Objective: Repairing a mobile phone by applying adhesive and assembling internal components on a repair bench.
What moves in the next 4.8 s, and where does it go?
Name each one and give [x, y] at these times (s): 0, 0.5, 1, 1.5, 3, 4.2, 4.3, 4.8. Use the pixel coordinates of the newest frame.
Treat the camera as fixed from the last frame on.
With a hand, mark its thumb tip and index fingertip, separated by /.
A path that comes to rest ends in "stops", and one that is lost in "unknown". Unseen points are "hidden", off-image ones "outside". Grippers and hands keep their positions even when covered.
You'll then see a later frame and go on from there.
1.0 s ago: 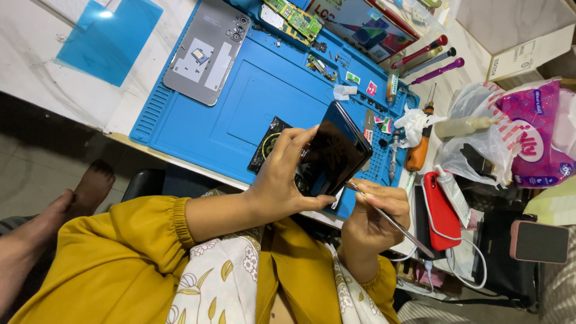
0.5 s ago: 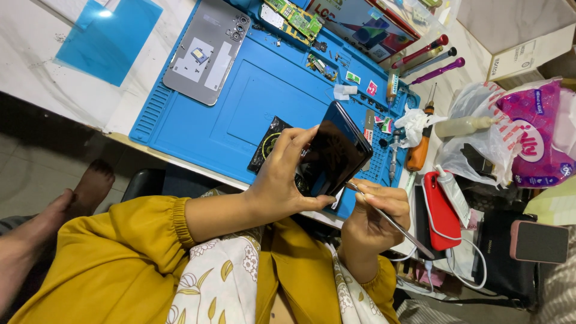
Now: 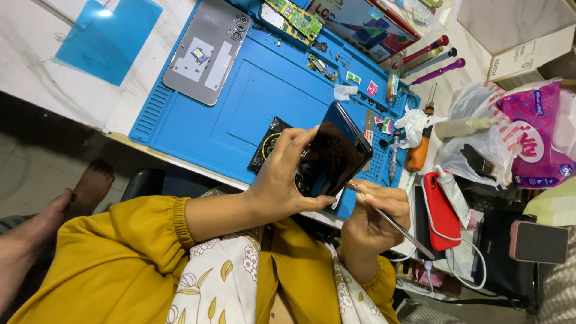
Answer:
black smartphone with open back: [335, 150] [335, 151] [335, 150] [334, 150] [333, 146] [282, 108] [271, 99] [295, 112]
left hand: [332, 197]/[318, 125] [332, 196]/[318, 125] [332, 197]/[318, 124] [333, 197]/[318, 124] [331, 196]/[317, 121] [291, 149]/[292, 98] [295, 137]/[267, 83] [308, 153]/[270, 85]
right hand: [361, 190]/[367, 202] [361, 191]/[367, 202] [360, 190]/[367, 201] [360, 189]/[367, 201] [356, 190]/[358, 198] [391, 166]/[410, 153] [382, 164]/[398, 148] [312, 167]/[313, 143]

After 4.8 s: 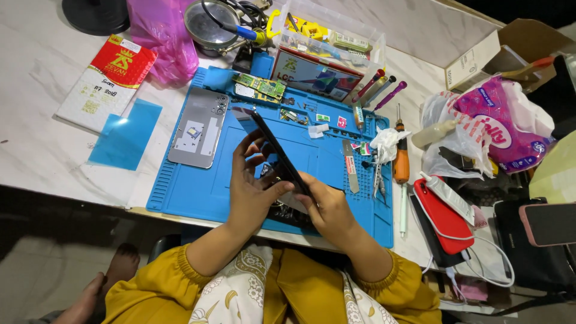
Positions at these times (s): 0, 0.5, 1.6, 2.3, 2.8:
black smartphone with open back: [275, 155] [290, 141] [267, 165] [270, 171] [286, 184]
left hand: [292, 185]/[250, 138] [270, 168]/[259, 137] [246, 193]/[290, 143] [253, 207]/[292, 144] [269, 224]/[308, 161]
right hand: [300, 196]/[297, 176] [316, 184]/[305, 166] [284, 219]/[292, 198] [279, 229]/[278, 198] [292, 239]/[288, 186]

